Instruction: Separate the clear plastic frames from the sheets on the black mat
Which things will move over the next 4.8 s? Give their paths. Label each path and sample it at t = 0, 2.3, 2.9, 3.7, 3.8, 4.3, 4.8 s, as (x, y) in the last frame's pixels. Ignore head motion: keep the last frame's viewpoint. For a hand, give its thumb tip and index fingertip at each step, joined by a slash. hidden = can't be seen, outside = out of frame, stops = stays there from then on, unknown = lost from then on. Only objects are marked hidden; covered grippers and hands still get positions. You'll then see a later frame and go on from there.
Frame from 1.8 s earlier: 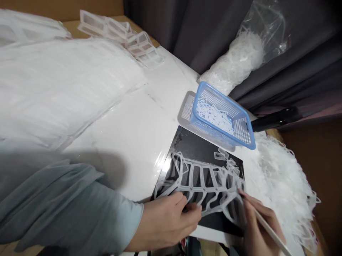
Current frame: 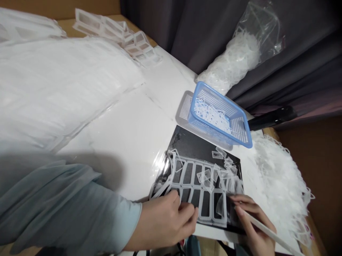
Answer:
clear plastic grid sheet of frames: (200, 188) (205, 193) (199, 193) (203, 194) (201, 190) (196, 186) (196, 180)
slim white pen-like tool: (268, 233) (266, 212) (279, 228) (265, 228) (264, 228) (245, 220) (230, 212)
left hand: (180, 225)/(200, 213) (163, 198)/(175, 179) (148, 175)/(142, 164) (177, 217)/(191, 211) (180, 216)/(197, 205) (180, 223)/(201, 193) (168, 204)/(203, 193)
right hand: (238, 208)/(237, 209) (261, 198)/(246, 184) (265, 205)/(248, 192) (243, 213)/(231, 202) (242, 213)/(232, 204) (226, 206)/(215, 195) (214, 199)/(207, 191)

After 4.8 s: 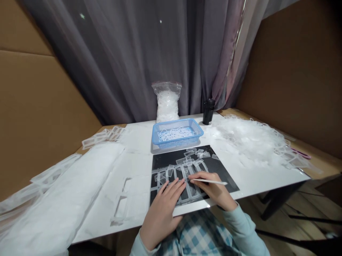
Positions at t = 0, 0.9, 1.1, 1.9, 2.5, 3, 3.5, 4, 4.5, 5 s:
slim white pen-like tool: (208, 181) (206, 181) (234, 176) (228, 177) (218, 173) (216, 175) (216, 176) (214, 185) (216, 183) (220, 179)
right hand: (191, 180)/(188, 179) (194, 169)/(192, 172) (217, 161)/(213, 160) (208, 171)/(206, 172) (199, 172)/(198, 173) (197, 175)/(197, 177) (197, 175)/(197, 177) (197, 177)/(196, 181) (199, 175)/(198, 181) (203, 171)/(203, 176)

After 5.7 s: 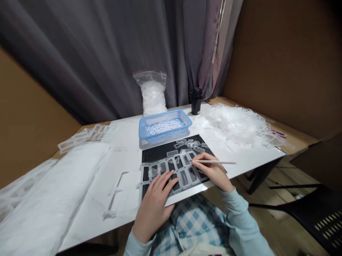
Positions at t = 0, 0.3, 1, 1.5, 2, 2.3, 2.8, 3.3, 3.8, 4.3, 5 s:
slim white pen-like tool: (214, 162) (210, 184) (244, 171) (223, 187) (223, 188) (223, 188) (223, 189) (223, 192) (223, 192) (247, 179) (235, 189)
left hand: (166, 198)/(180, 180) (165, 202)/(181, 186) (165, 201)/(181, 187) (180, 199)/(194, 186) (177, 200)/(194, 188) (176, 201)/(194, 188) (177, 200)/(194, 187) (177, 200)/(194, 188) (176, 202)/(194, 188) (176, 201)/(193, 188) (194, 199)/(208, 186)
right hand: (192, 162)/(193, 165) (187, 188)/(189, 188) (219, 156)/(219, 158) (198, 184)/(199, 187) (198, 187)/(199, 189) (198, 187)/(199, 189) (197, 186)/(200, 190) (196, 186)/(199, 191) (199, 184)/(198, 189) (223, 161)/(223, 161) (208, 183)/(209, 187)

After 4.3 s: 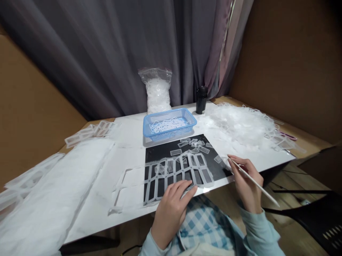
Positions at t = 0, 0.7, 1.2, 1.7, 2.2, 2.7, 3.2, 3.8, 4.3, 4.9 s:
slim white pen-like tool: (254, 181) (241, 191) (241, 197) (243, 191) (241, 192) (240, 192) (239, 196) (261, 185) (244, 186) (247, 176)
left hand: (179, 200)/(197, 188) (197, 199)/(213, 187) (196, 199)/(212, 187) (197, 195)/(211, 181) (196, 196)/(210, 182) (195, 196)/(210, 182) (195, 196)/(209, 183) (194, 197)/(209, 183) (194, 197)/(209, 184) (207, 195)/(211, 178)
right hand: (228, 161)/(228, 162) (213, 184)/(213, 187) (214, 184)/(214, 188) (215, 182)/(215, 184) (213, 183)/(212, 185) (213, 183)/(212, 186) (214, 179)/(212, 182) (232, 169)/(231, 169) (220, 170)/(218, 170) (219, 165)/(219, 165)

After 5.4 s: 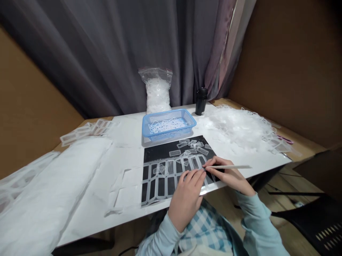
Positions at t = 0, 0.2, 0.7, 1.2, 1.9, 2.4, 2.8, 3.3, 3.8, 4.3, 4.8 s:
slim white pen-like tool: (228, 167) (228, 168) (226, 170) (225, 175) (227, 168) (226, 170) (225, 173) (256, 176) (229, 171) (217, 171) (215, 173)
left hand: (201, 191)/(208, 174) (197, 189)/(209, 173) (195, 190)/(208, 174) stops
right hand: (207, 167)/(209, 169) (206, 167)/(208, 170) (206, 168)/(206, 170) (205, 167)/(205, 171) (205, 168)/(206, 169) (205, 167)/(206, 170) (205, 166)/(205, 170) (236, 154)/(235, 154) (207, 166)/(207, 167) (199, 172)/(199, 173) (198, 170)/(197, 171)

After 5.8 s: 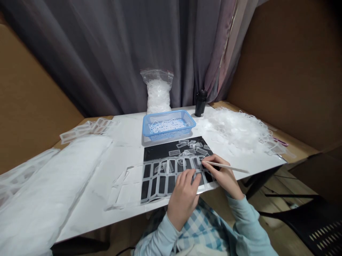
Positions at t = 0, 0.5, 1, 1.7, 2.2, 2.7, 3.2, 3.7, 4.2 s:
slim white pen-like tool: (226, 166) (219, 170) (217, 170) (216, 170) (216, 170) (215, 167) (218, 168) (219, 170) (221, 173)
right hand: (203, 162)/(203, 164) (198, 168)/(201, 171) (198, 168)/(201, 172) (198, 169)/(202, 172) (198, 172)/(201, 173) (200, 173)/(202, 174) (199, 170)/(201, 171) (200, 170)/(201, 173) (199, 168)/(198, 170)

